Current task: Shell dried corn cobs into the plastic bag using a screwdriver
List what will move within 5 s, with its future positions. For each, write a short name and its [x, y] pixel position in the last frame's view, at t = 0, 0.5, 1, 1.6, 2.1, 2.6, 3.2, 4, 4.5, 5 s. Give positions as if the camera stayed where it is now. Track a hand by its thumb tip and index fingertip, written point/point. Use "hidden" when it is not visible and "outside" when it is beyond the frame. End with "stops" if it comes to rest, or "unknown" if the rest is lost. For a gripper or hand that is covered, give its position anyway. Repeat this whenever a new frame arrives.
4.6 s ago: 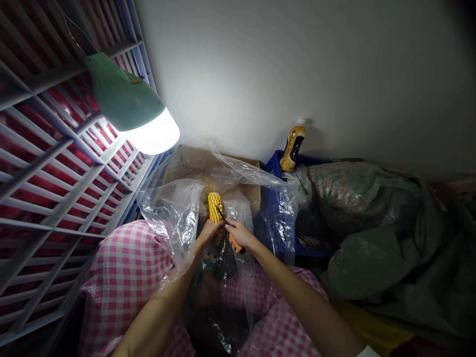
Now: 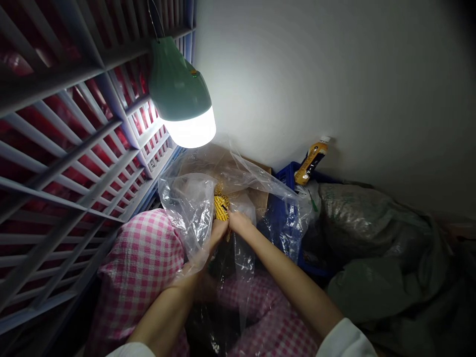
yellow dried corn cob: hidden hidden [224, 210] [227, 211] [227, 211] [227, 211] [238, 213] [239, 215] [242, 214] [247, 202]
orange-handled screwdriver: [229, 218] [228, 213] [238, 194] [239, 225] [240, 222] [246, 221] [249, 219] [248, 232] [235, 241] [238, 237]
right hand: [230, 219]/[226, 213] [229, 217]/[227, 212] [232, 195]/[232, 195] [243, 230]/[239, 221] [242, 230]/[240, 222] [246, 227]/[247, 217] [253, 227]/[250, 221] [252, 224]/[248, 221] [240, 197]/[236, 204] [249, 189]/[243, 192]

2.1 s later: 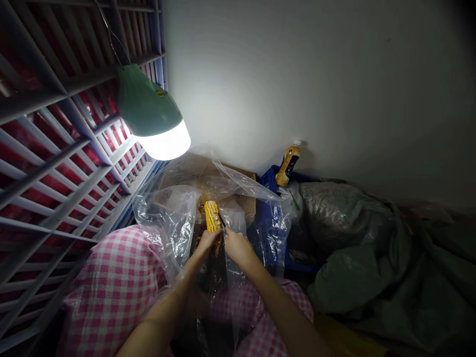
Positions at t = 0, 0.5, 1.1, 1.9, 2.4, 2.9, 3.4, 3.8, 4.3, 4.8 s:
yellow dried corn cob: [213, 219] [213, 220] [222, 220] [224, 222] [226, 221] [231, 208] [229, 218] [225, 218] [218, 212] [225, 221]
orange-handled screwdriver: [225, 229] [231, 227] [235, 225] [234, 238] [220, 249] [223, 244] [222, 257] [217, 254] [213, 251] [221, 255]
left hand: [223, 230]/[222, 230] [224, 227]/[223, 229] [229, 227]/[229, 227] [232, 224]/[234, 231] [229, 217]/[238, 226] [225, 212]/[238, 222] [240, 235]/[237, 233] [234, 237]/[229, 234] [231, 226]/[225, 226] [230, 228]/[232, 235]
right hand: [227, 236]/[225, 229] [231, 232]/[232, 223] [239, 232]/[237, 227] [237, 229]/[233, 227] [224, 204]/[220, 211] [230, 195]/[227, 199] [235, 193]/[231, 199] [229, 192]/[227, 202] [236, 188]/[222, 196] [235, 181]/[229, 183]

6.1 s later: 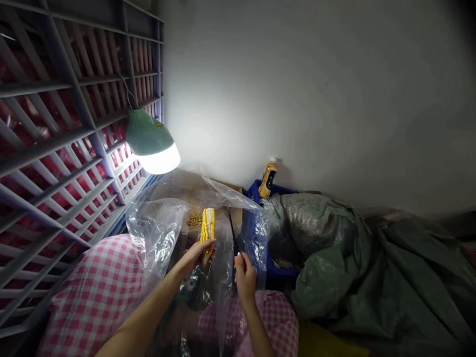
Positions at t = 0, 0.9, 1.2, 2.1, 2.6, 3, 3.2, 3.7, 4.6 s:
yellow dried corn cob: [208, 232] [208, 229] [212, 226] [213, 225] [210, 223] [204, 223] [201, 226] [197, 233] [197, 230]
orange-handled screwdriver: [236, 248] [231, 249] [233, 257] [228, 247] [226, 243] [221, 254] [226, 268] [214, 284] [208, 281]
left hand: [217, 240]/[214, 244] [217, 240]/[212, 242] [220, 242]/[214, 242] [221, 242]/[214, 241] [219, 240]/[212, 238] [214, 238]/[209, 237] [206, 232]/[207, 237] [193, 232]/[204, 236] [194, 228]/[203, 227]
right hand: [239, 255]/[234, 255] [237, 254]/[235, 252] [238, 264]/[236, 261] [232, 254]/[232, 249] [229, 252]/[228, 244] [227, 262]/[224, 259] [231, 270]/[221, 277] [214, 283]/[212, 285] [208, 291]/[208, 273]

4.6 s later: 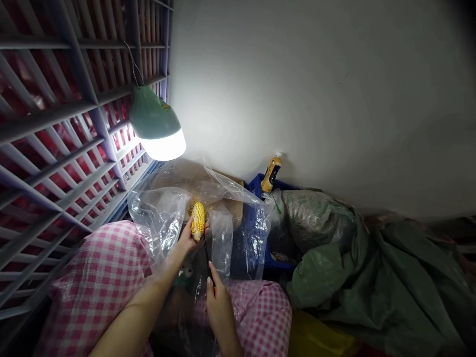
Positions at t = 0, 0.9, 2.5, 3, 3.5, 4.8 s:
orange-handled screwdriver: [209, 270] [216, 238] [214, 242] [214, 241] [214, 242] [209, 275]
left hand: [195, 218]/[204, 217] [201, 221]/[210, 227] [199, 222]/[209, 225] unknown
right hand: [209, 279]/[209, 262] [204, 236]/[210, 240] [209, 237]/[207, 238] [207, 238]/[207, 238] [207, 239]/[207, 241] [207, 284]/[209, 265]

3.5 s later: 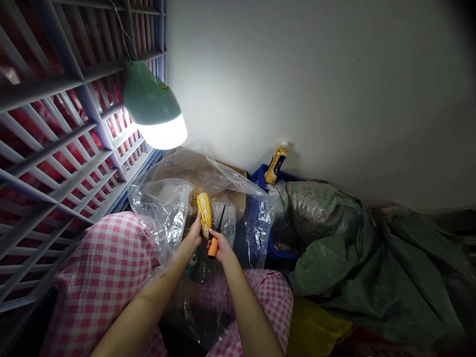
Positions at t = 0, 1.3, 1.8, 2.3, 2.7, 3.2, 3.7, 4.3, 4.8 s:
orange-handled screwdriver: [217, 233] [213, 265] [210, 256] [207, 241] [216, 260] [213, 256] [218, 250] [209, 249] [214, 249]
right hand: [211, 230]/[210, 232] [212, 274]/[213, 255] [208, 267]/[209, 252] [205, 257]/[207, 244] [213, 269]/[216, 255] [210, 263]/[213, 251] [219, 257]/[216, 246] [208, 267]/[210, 251] [217, 255]/[214, 243]

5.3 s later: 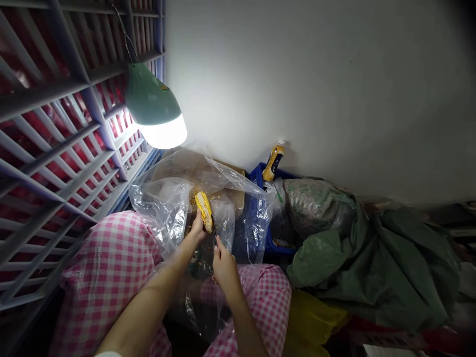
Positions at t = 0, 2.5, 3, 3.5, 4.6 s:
yellow dried corn cob: [204, 211] [202, 181] [205, 181] [200, 179] [204, 179]
orange-handled screwdriver: [216, 240] [343, 237] [260, 273] [331, 192] hidden
clear plastic bag: [200, 222] [224, 233] [221, 230] [215, 203] hidden
left hand: [200, 211]/[210, 211] [194, 170]/[203, 172] [197, 170]/[204, 172] [192, 171]/[201, 172] [202, 169]/[206, 171]
right hand: [217, 246]/[216, 236] [326, 244]/[333, 243] [246, 290]/[244, 274] [292, 206]/[299, 210] unknown

